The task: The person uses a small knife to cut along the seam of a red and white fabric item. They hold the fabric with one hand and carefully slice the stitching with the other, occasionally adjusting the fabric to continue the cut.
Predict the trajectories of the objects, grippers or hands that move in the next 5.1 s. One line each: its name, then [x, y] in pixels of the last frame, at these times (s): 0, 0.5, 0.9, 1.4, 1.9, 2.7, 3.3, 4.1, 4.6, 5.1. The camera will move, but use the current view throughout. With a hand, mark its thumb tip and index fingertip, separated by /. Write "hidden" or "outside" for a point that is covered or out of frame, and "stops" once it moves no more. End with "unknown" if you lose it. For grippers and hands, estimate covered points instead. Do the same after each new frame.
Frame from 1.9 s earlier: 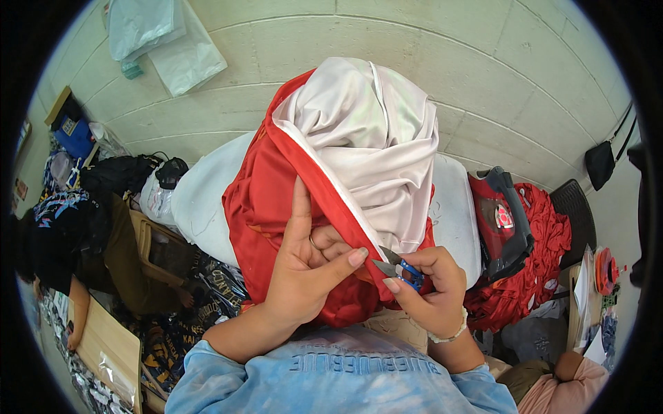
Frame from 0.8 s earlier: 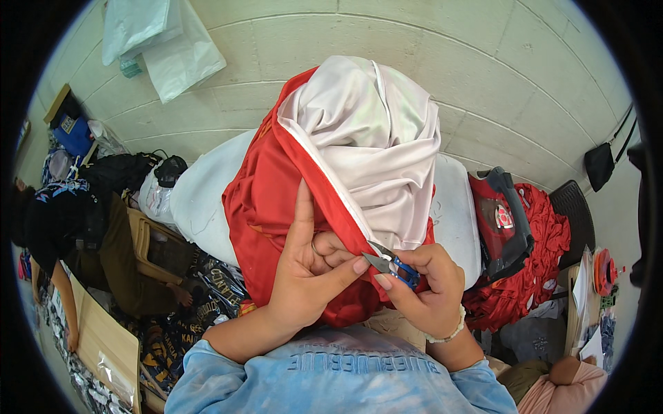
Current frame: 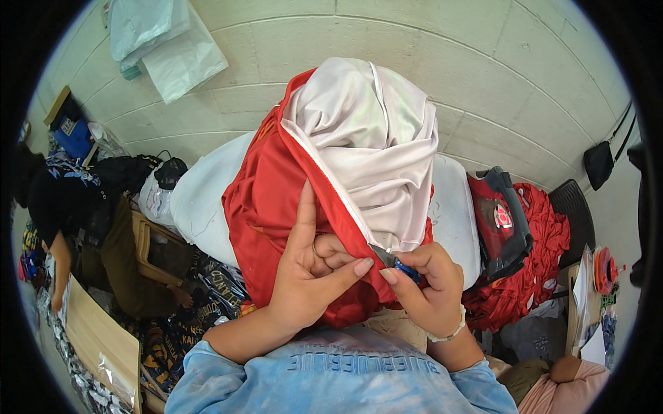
blue-handled thread snips: [397, 265] [404, 278] [406, 281] [401, 272] [395, 264] [420, 268] [403, 269] [394, 268] [396, 263] [397, 261]
left hand: [360, 261]/[305, 186] [358, 250]/[353, 215] [355, 246]/[349, 207] [355, 250]/[346, 207] [354, 251]/[346, 210] [355, 239]/[327, 174] [361, 240]/[322, 171] [355, 252]/[316, 181] [355, 246]/[314, 174] [357, 246]/[311, 174]
right hand: [381, 280]/[399, 261] [386, 289]/[394, 272] [395, 294]/[413, 269] [386, 284]/[404, 262] [379, 276]/[399, 257] [403, 271]/[415, 253] [389, 282]/[407, 258] [378, 282]/[394, 256] [381, 277]/[398, 254] [380, 274]/[399, 253]

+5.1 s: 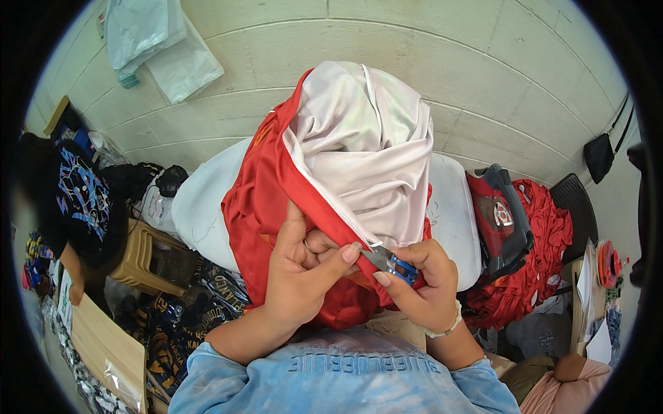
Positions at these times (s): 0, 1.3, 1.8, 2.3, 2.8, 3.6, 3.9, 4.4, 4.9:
blue-handled thread snips: [394, 265] [410, 247] [397, 267] [387, 268] [386, 262] [389, 272] [400, 259] [385, 266] [384, 265]
left hand: [352, 251]/[306, 181] [358, 248]/[302, 179] [349, 245]/[294, 176] [346, 249]/[298, 186] [347, 250]/[300, 189] [348, 240]/[336, 198] [341, 236]/[329, 188] [348, 247]/[327, 192] [348, 249]/[326, 193]
right hand: [376, 278]/[395, 257] [394, 257]/[390, 259] [380, 281]/[401, 257] [369, 279]/[394, 260] [367, 276]/[390, 258] [368, 283]/[382, 262] [380, 279]/[399, 250] [369, 281]/[389, 256] [371, 277]/[389, 257]

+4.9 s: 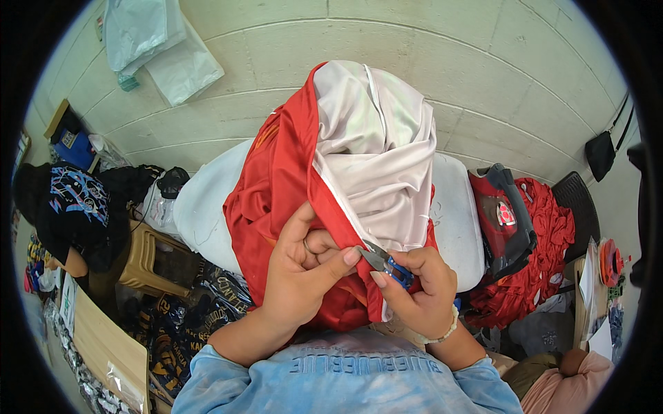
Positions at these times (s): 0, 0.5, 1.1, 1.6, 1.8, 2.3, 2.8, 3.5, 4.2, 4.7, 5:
red and white fabric garment: [333, 195] [334, 194] [335, 195] [335, 196] [334, 196] [336, 196] [337, 204] [339, 185] [320, 203] [316, 204] [314, 207]
blue-handled thread snips: [388, 266] [398, 272] [393, 262] [390, 262] [390, 262] [401, 250] [374, 285] [458, 188] [404, 265] [380, 265] [363, 273]
left hand: [352, 250]/[329, 194] [360, 247]/[334, 189] [355, 239]/[329, 189] [354, 247]/[328, 193] [353, 248]/[326, 194] [354, 253]/[323, 193] [329, 123]/[306, 84] [227, 44]/[246, 47] [308, 247]/[317, 230] [311, 245]/[310, 210] [316, 261]/[307, 213]
right hand: [375, 279]/[393, 257] [380, 284]/[389, 262] [379, 278]/[398, 253] [375, 278]/[394, 256] [376, 277]/[394, 257] [383, 270]/[399, 242] [346, 289]/[363, 284] [415, 190]/[424, 193] [369, 265]/[377, 257] [360, 284]/[380, 255] [348, 289]/[371, 265]

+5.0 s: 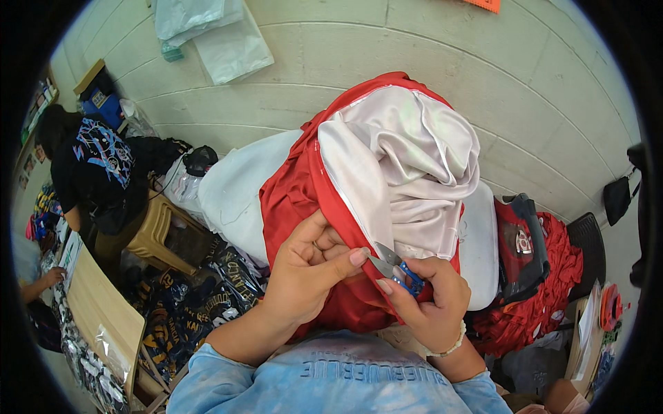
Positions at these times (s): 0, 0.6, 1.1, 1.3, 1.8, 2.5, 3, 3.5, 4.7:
blue-handled thread snips: [399, 272] [402, 270] [414, 277] [421, 266] [407, 270] [407, 269] [421, 275] [418, 275] [412, 266]
left hand: [359, 254]/[355, 207] [371, 264]/[366, 210] [373, 252]/[368, 209] [371, 245]/[367, 204] [373, 252]/[371, 210] [375, 259]/[373, 214] [371, 237]/[367, 201] [371, 240]/[369, 199] [378, 255]/[376, 212]
right hand: [381, 286]/[408, 266] [384, 283]/[410, 266] [391, 285]/[407, 265] [402, 283]/[417, 264] [392, 284]/[415, 263] [393, 281]/[411, 264] [402, 282]/[416, 265] [401, 289]/[422, 266] [396, 276]/[417, 259]

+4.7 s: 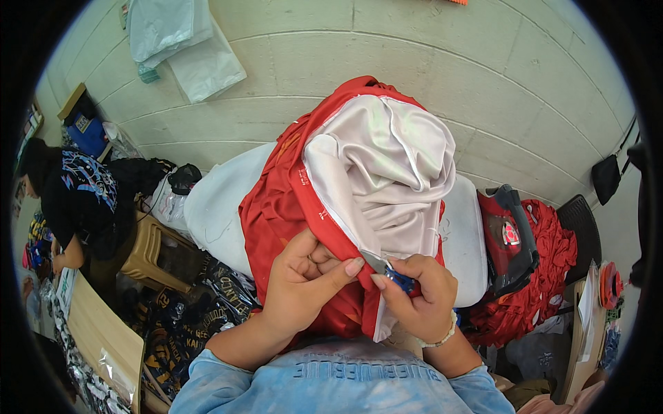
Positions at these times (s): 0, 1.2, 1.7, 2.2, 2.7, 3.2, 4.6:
blue-handled thread snips: [390, 272] [397, 276] [389, 272] [388, 271] [455, 259] hidden [403, 279]
left hand: [352, 265]/[348, 223] [346, 246]/[329, 195] [349, 255]/[333, 202] [351, 261]/[338, 207] [351, 250]/[337, 201] [358, 248]/[337, 196] [358, 252]/[336, 193]
right hand: [374, 284]/[393, 265] [380, 290]/[397, 262] [372, 289]/[389, 259] [372, 284]/[388, 259] [448, 271]/[429, 259] outside [385, 291]/[406, 268]

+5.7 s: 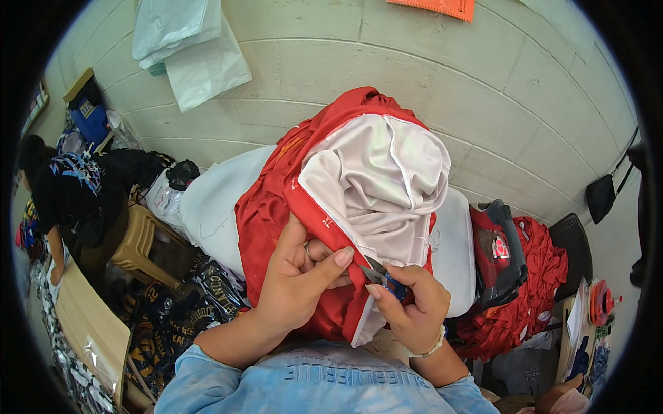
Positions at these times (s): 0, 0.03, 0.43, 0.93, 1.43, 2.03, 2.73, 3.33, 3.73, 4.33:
blue-handled thread snips: [386, 278] [387, 278] [388, 271] [394, 277] [398, 279] [390, 273] [398, 271] [401, 280] [397, 278] [390, 267]
left hand: [345, 251]/[324, 195] [345, 249]/[324, 194] [347, 243]/[324, 189] [352, 246]/[334, 193] [358, 251]/[338, 192] [358, 258]/[335, 195] [359, 258]/[339, 194] [357, 241]/[316, 173] [359, 245]/[321, 177] [357, 248]/[321, 179]
right hand: [366, 291]/[388, 270] [367, 290]/[389, 268] [373, 278]/[387, 264] [371, 280]/[382, 273] [379, 291]/[405, 271] [371, 283]/[396, 266] [376, 280]/[400, 264] [386, 290]/[407, 269] [380, 287]/[405, 270] [374, 282]/[396, 262]

